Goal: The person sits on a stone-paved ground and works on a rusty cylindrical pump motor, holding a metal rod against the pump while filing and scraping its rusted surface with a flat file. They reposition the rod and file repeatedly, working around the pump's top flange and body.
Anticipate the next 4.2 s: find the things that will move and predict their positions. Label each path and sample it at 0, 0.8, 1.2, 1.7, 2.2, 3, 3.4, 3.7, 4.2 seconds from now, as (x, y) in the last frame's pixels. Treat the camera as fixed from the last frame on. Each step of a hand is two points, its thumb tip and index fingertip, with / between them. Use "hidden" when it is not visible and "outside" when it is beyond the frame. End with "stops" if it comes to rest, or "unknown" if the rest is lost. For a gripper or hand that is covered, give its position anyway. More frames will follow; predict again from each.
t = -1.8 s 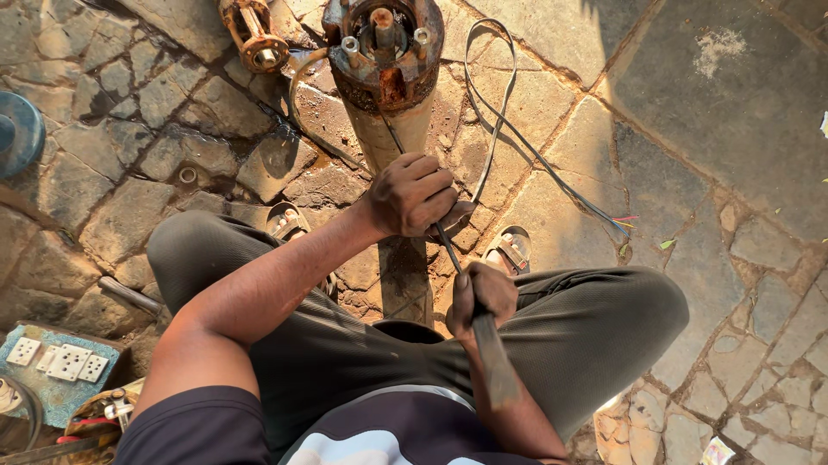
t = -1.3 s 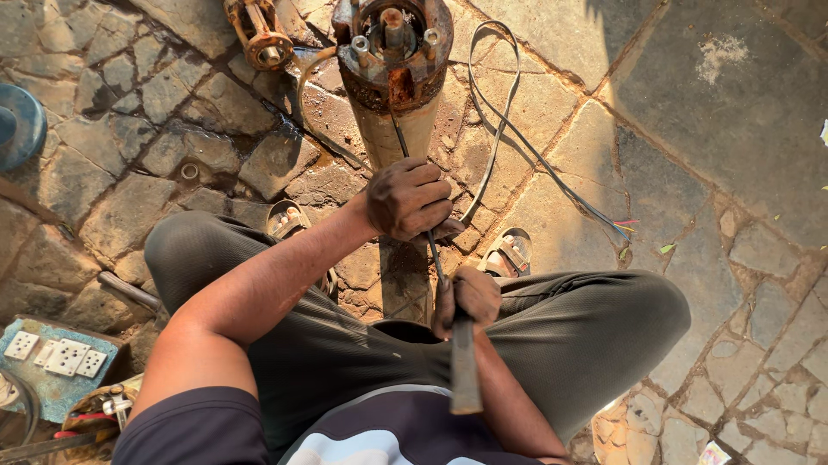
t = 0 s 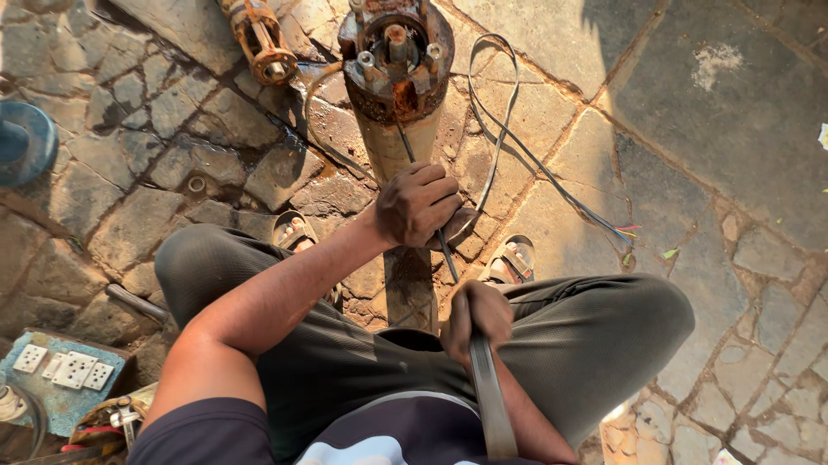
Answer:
thin metal rod chisel: (427, 203) (454, 212) (451, 213) (462, 241) (482, 198) (486, 200) (489, 198) (497, 191) (506, 173)
flat metal file: (489, 387) (534, 420) (475, 291) (523, 388) (540, 331) (569, 405) (574, 414) (527, 301) (595, 410)
left hand: (467, 212)/(453, 201) (494, 217)/(477, 213) (502, 220)/(477, 219) (511, 265)/(482, 254) (537, 204)/(508, 209) (540, 205)/(514, 209) (547, 195)/(517, 207) (560, 182)/(529, 197) (566, 165)/(530, 182)
right hand: (454, 281)/(461, 301) (484, 294)/(484, 320) (479, 292)/(481, 300) (487, 306)/(500, 331) (511, 280)/(507, 295) (520, 298)/(522, 322) (511, 286)/(517, 316) (513, 293)/(515, 306) (536, 273)/(534, 289)

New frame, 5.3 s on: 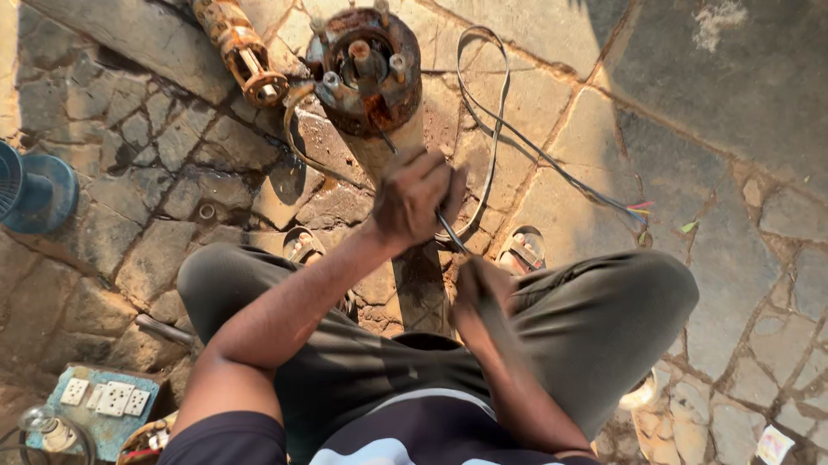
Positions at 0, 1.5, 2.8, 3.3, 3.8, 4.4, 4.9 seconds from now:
thin metal rod chisel: (423, 191) (367, 249) hidden hidden hidden hidden hidden
flat metal file: (498, 329) (474, 290) outside (9, 440) outside (24, 428) outside
left hand: (466, 176)/(446, 192) (384, 222)/(388, 216) (194, 315)/(207, 295) (212, 293)/(223, 289) (224, 266)/(231, 264) (233, 282)/(234, 271) (217, 275)/(217, 271)
right hand: (452, 258)/(458, 276) (435, 285)/(444, 288) outside outside outside (109, 462)/(62, 453) (69, 461)/(32, 458)

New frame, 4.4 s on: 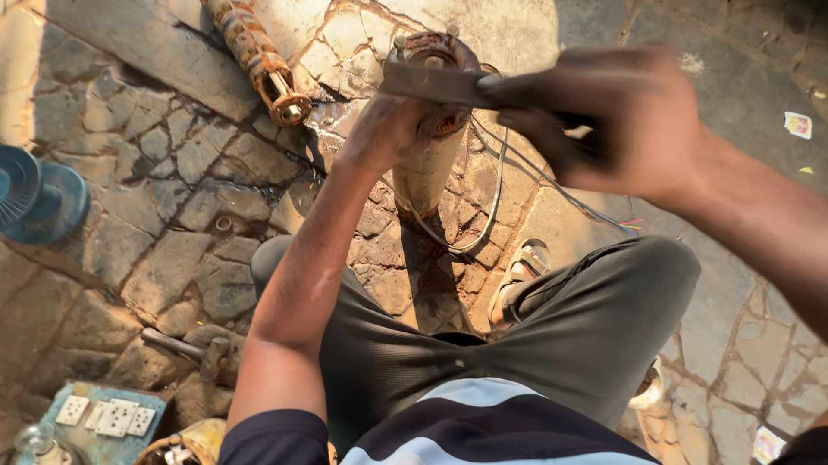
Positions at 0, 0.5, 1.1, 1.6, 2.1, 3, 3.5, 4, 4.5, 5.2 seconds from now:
thin metal rod chisel: hidden hidden hidden (455, 13) (547, 46) (593, 117) (603, 96) (605, 94) (598, 89) (593, 89)
flat metal file: (459, 88) (465, 44) (490, 37) outside (664, 27) (649, 158) (679, 153) (621, 141) (646, 177) (662, 168)
left hand: (451, 117)/(460, 101) (455, 97)/(459, 91) (447, 89)/(458, 80) (467, 37)/(463, 53) (569, 35)/(562, 48) (589, 107)/(602, 97) (594, 95)/(609, 77) (598, 93)/(610, 69) (588, 83)/(603, 62) (581, 83)/(594, 64)
right hand: (527, 112)/(511, 89) (528, 85)/(518, 68) (526, 62)/(522, 35) (658, 20)/(668, 3) (680, 56)/(678, 48) (646, 165)/(634, 175) (659, 170)/(652, 170) (629, 155)/(636, 171) (621, 168)/(627, 178) (641, 160)/(643, 161)

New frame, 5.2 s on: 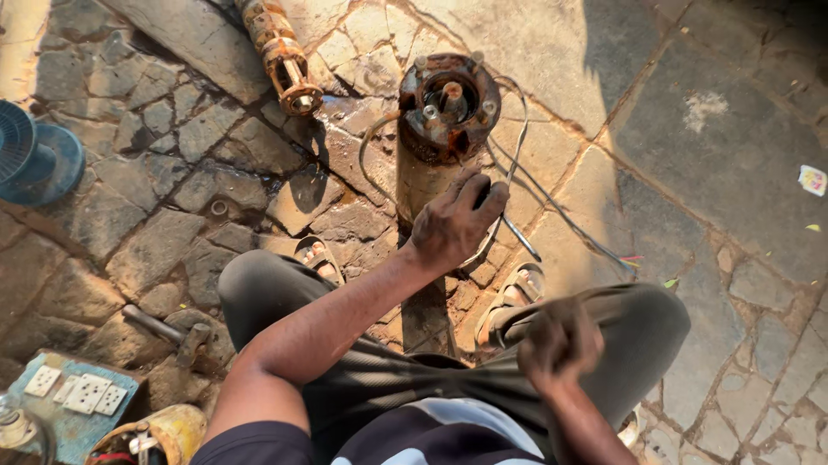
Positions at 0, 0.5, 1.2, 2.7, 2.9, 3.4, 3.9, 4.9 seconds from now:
thin metal rod chisel: (499, 212) (488, 217) (472, 226) (470, 220) (467, 220) (457, 223) (443, 239) (450, 228)
flat metal file: (564, 338) (594, 382) (574, 329) (524, 315) (508, 290) (503, 345) (495, 370) (468, 323)
left hand: (488, 200)/(501, 183) (482, 201)/(491, 183) (470, 215)/(482, 200) (462, 206)/(475, 190) (460, 206)/(474, 189) (449, 210)/(465, 194) (454, 229)/(473, 215) (450, 209)/(475, 202)
right hand: (542, 319)/(543, 323) (558, 380)/(548, 358) (552, 348)/(542, 329) (510, 317)/(515, 326) (498, 307)/(498, 315) (480, 335)/(486, 337) (486, 353)/(488, 363) (462, 313)/(467, 329)

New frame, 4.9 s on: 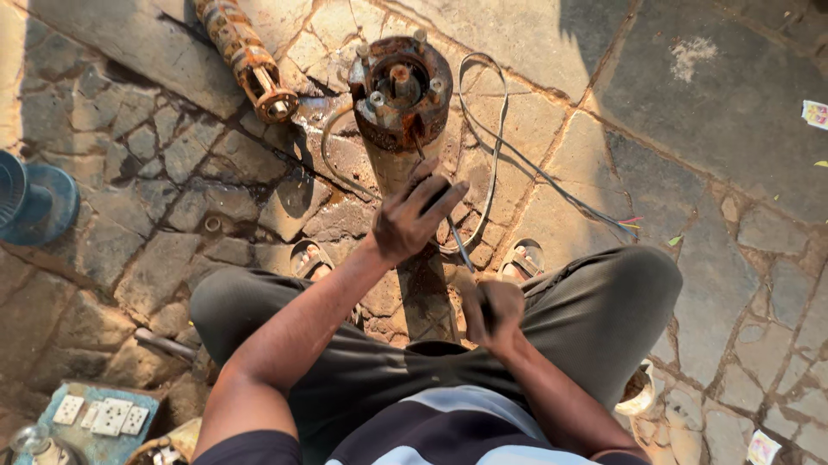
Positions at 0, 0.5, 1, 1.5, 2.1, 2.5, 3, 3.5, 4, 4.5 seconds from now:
thin metal rod chisel: (445, 211) (430, 212) (407, 208) (412, 207) (412, 194) (405, 202) (390, 206) (397, 206) (397, 204) (407, 209)
flat metal file: (475, 300) (459, 269) (423, 360) (421, 302) (433, 302) (406, 316) (346, 321) (370, 266) (366, 271) (380, 279)
left hand: (443, 192)/(465, 182) (440, 189)/(454, 182) (419, 191)/(407, 208) (424, 187)/(420, 190) (438, 203)/(415, 193) (419, 196)/(414, 201) (407, 192)/(407, 196) (413, 188)/(409, 192) (414, 187)/(411, 191) (419, 191)/(419, 200)
right hand: (468, 291)/(474, 305) (464, 278)/(475, 292) (438, 348)/(452, 336) (427, 305)/(453, 314) (447, 301)/(457, 297) (418, 322)/(435, 309) (367, 333)/(383, 312) (384, 285)/(418, 288) (388, 291)/(410, 291) (401, 290)/(417, 288)

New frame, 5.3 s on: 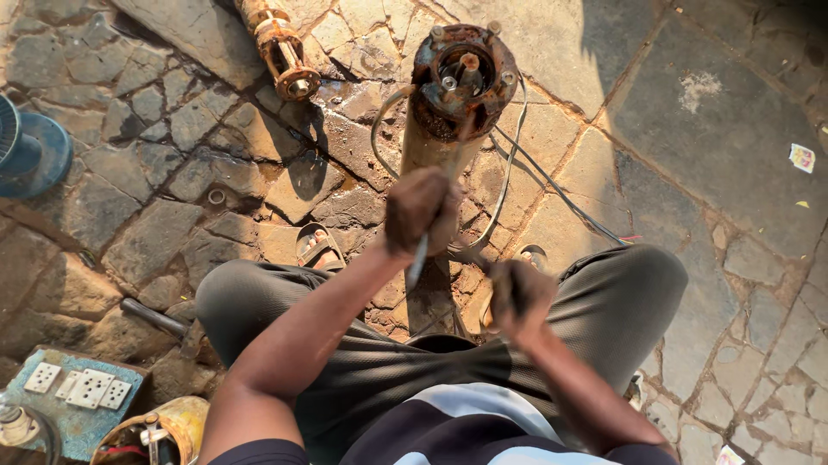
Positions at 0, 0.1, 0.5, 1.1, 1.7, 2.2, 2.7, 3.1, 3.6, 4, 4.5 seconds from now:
thin metal rod chisel: (431, 220) (402, 158) (397, 91) (444, 107) (375, 82) (466, 169) (493, 192) (504, 189) (521, 180) (521, 176) (516, 174)
flat metal file: (485, 267) (523, 195) (522, 55) (542, 115) (559, 169) (601, 219) (537, 331) (540, 322) (549, 273) (588, 363) (541, 270)
left hand: (453, 186)/(446, 203) (407, 148)/(417, 178) (419, 52)/(444, 52) (463, 72)/(475, 79) (415, 76)/(441, 80) (505, 168)/(507, 145) (509, 200)/(528, 187) (527, 193)/(535, 172) (537, 182)/(552, 154) (532, 179)/(550, 151) (517, 174)/(543, 145)
right hand: (499, 264)/(494, 275) (524, 210)/(518, 228) (473, 78)/(507, 42) (482, 85)/(489, 62) (556, 197)/(542, 222) (585, 247)/(564, 262) (532, 327)/(529, 322) (536, 330)/(528, 320) (547, 295)/(542, 304) (557, 319)/(551, 326) (546, 291)/(538, 303)

